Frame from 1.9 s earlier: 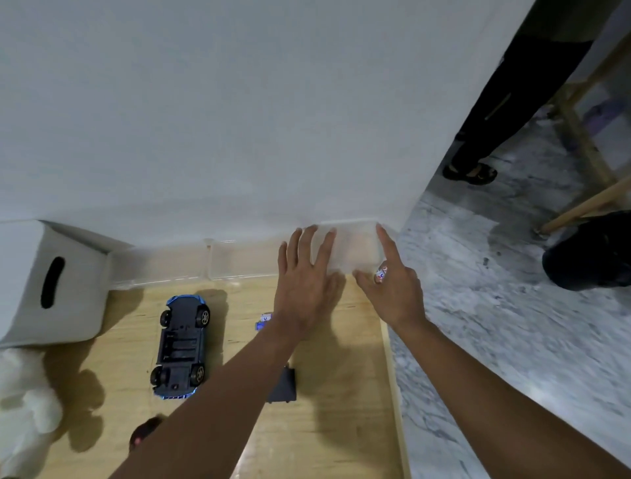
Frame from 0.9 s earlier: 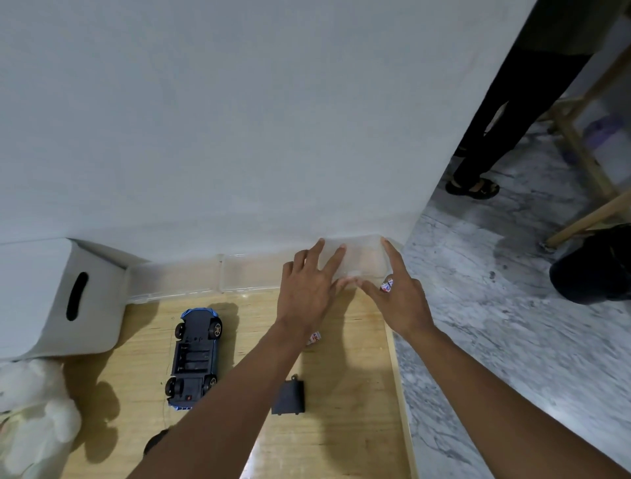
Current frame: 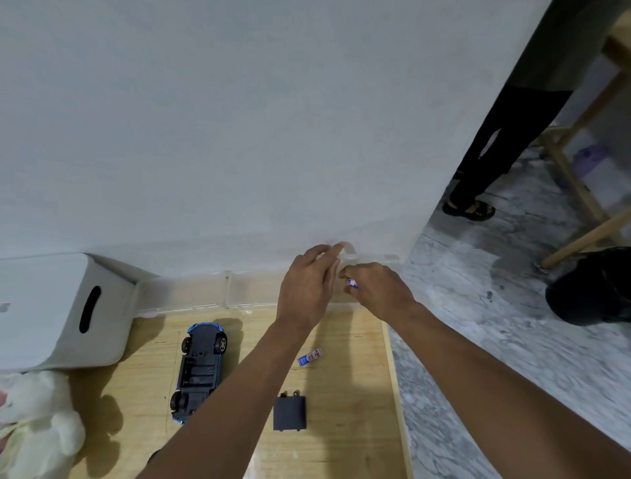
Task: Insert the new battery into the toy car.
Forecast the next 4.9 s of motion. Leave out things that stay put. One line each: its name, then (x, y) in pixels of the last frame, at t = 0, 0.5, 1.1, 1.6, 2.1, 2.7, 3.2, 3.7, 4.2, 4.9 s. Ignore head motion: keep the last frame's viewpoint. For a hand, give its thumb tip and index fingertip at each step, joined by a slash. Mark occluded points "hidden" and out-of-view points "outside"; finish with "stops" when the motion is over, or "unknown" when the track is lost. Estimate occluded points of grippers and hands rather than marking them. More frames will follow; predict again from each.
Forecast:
bunch of blue and white batteries: (352, 283) (361, 283) (371, 283) stops
small clear container lid: (365, 259) (367, 260) (363, 267) (353, 279) stops
left hand: (331, 259)/(341, 242) (332, 263)/(341, 248) (334, 272)/(341, 261) (335, 297)/(338, 283) (338, 306)/(337, 286) (247, 320)/(249, 291) (235, 324)/(242, 297) (241, 321)/(240, 297) (199, 333)/(191, 317) (204, 388)/(195, 337)
right hand: (349, 282)/(344, 276) (348, 287)/(340, 280) (383, 293)/(383, 279) (366, 299)/(363, 282) (359, 306)/(363, 285) (313, 321)/(299, 301) (312, 319)/(291, 294) (313, 314)/(292, 294) (289, 357)/(277, 343) (286, 371)/(285, 358)

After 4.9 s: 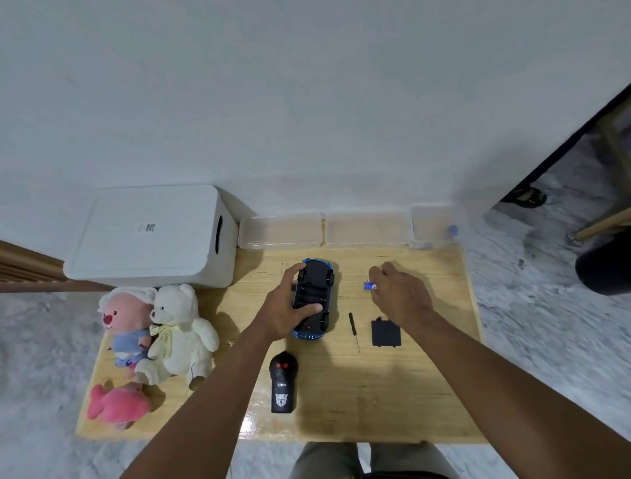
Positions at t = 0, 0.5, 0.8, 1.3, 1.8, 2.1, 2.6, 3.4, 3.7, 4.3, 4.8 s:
blue and black toy car: (314, 298) (308, 293) (311, 291) (316, 288) (329, 275) (329, 267) (328, 269) (332, 271) (333, 266) (335, 265) (333, 270)
blue AA battery: hidden (386, 254) (386, 251) (386, 263) (330, 254) (340, 250) (332, 255) (340, 253) (336, 250) (336, 251) (333, 256)
blue AA battery: (370, 286) (406, 260) (397, 259) (379, 259) (360, 258) (369, 257) (366, 263) (376, 258) (373, 256) (370, 255) (363, 244)
left hand: (320, 307)/(306, 266) (317, 298)/(300, 259) (322, 296)/(302, 257) (323, 298)/(304, 255) (333, 294)/(316, 243) (333, 285)/(313, 235) (334, 284)/(312, 233) (338, 287)/(314, 235) (341, 282)/(316, 230) (341, 283)/(319, 228) (336, 288)/(323, 234)
right hand: (382, 300)/(381, 289) (398, 264)/(403, 275) (395, 254)/(399, 262) (393, 266)/(394, 263) (330, 257)/(328, 249) (342, 246)/(347, 248) (335, 252)/(345, 251) (346, 254)/(351, 249) (341, 249)/(348, 243) (346, 248)/(349, 253) (352, 248)/(346, 246)

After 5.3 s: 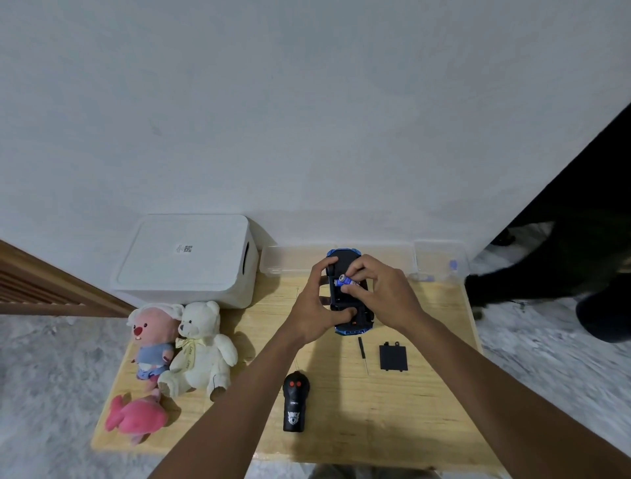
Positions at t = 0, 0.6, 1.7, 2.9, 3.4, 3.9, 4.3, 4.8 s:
blue and black toy car: (348, 293) (347, 294) (346, 292) (351, 289) (347, 289) (342, 292) (339, 287) (339, 279)
blue AA battery: hidden hidden hidden (351, 279) (345, 280) (340, 283) (338, 278) (338, 271)
blue AA battery: hidden hidden hidden hidden (367, 275) (358, 289) (352, 290) (341, 286)
left hand: (351, 313)/(339, 260) (352, 316)/(338, 261) (351, 311)/(336, 260) (354, 311)/(341, 258) (354, 314)/(337, 259) (349, 318)/(331, 262) (347, 314)/(328, 258) (350, 305)/(326, 251)
right hand: (345, 288)/(350, 278) (346, 285)/(340, 270) (343, 284)/(343, 276) (343, 286)/(359, 279) (360, 283)/(357, 256) (346, 293)/(347, 278) (339, 293)/(364, 280) (351, 284)/(354, 282)

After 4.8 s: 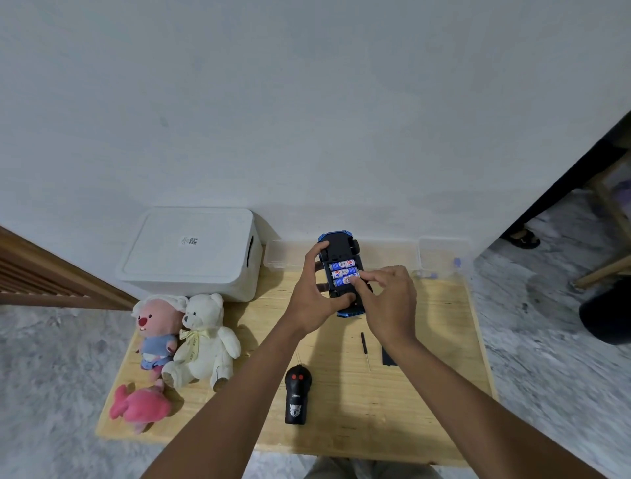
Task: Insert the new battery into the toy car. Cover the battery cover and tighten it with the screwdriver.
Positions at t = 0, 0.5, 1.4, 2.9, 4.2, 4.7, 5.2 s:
blue and black toy car: (343, 274) (350, 286) (356, 319) (356, 303) (331, 298) (345, 285) (347, 282)
black battery cover: (387, 358) (387, 358) (398, 353) (358, 302) (331, 295) (345, 283) (346, 278)
small black screwdriver: (365, 349) (365, 349) (365, 349) (365, 349) (385, 341) (365, 245) (360, 240)
blue AA battery: (342, 265) (348, 277) (355, 310) hidden hidden hidden hidden
blue AA battery: (344, 273) (349, 285) (355, 318) hidden hidden hidden hidden
blue AA battery: (345, 281) (348, 293) (357, 325) hidden hidden hidden hidden
left hand: (354, 299)/(331, 245) (353, 313)/(339, 255) (358, 346)/(347, 289) (353, 332)/(349, 270) (334, 327)/(324, 269) (344, 309)/(338, 253) (345, 305)/(338, 249)
right hand: (355, 278)/(358, 276) (358, 288)/(358, 276) (399, 370)/(396, 343) (361, 304)/(356, 288) (377, 335)/(382, 330) (369, 239)/(371, 235) (366, 240)/(365, 235)

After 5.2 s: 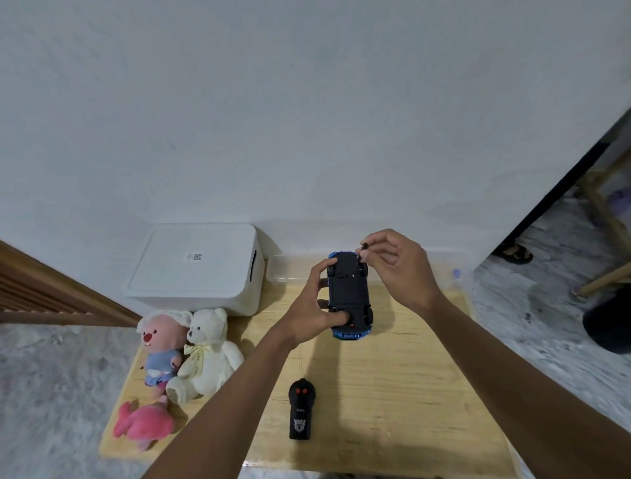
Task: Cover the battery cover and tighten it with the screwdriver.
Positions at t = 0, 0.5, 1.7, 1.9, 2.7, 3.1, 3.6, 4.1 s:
small black screwdriver: (361, 254) (360, 256) (358, 255) (358, 254) (361, 252) (360, 253) (354, 248) (352, 244)
right hand: (366, 253)/(365, 248) (364, 256)/(365, 250) (362, 254)/(363, 250) (363, 253)/(364, 248) (365, 253)/(365, 248) (361, 255)/(363, 250) (359, 246)/(351, 242) (354, 241)/(357, 239)

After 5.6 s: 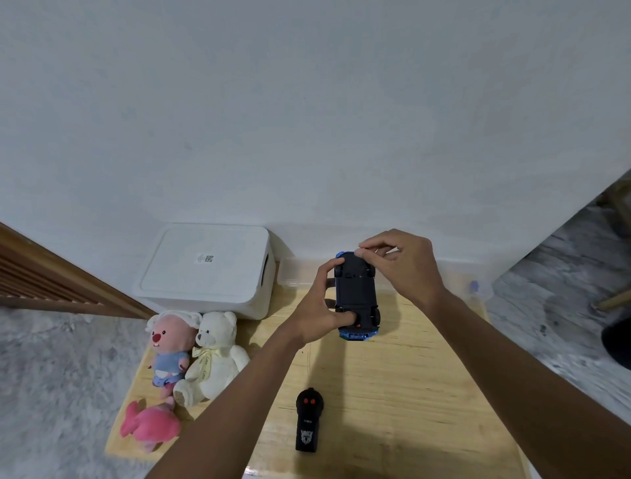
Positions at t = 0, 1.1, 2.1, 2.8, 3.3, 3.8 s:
left hand: (354, 317)/(347, 262) (358, 316)/(349, 261) (359, 319)/(349, 263) (360, 319)/(350, 263) (351, 320)/(343, 264) (336, 288)/(336, 257)
right hand: (361, 250)/(362, 244) (367, 246)/(371, 247) (367, 248)/(376, 245) (355, 259)/(370, 254) (404, 257)/(388, 244) (357, 290)/(358, 260)

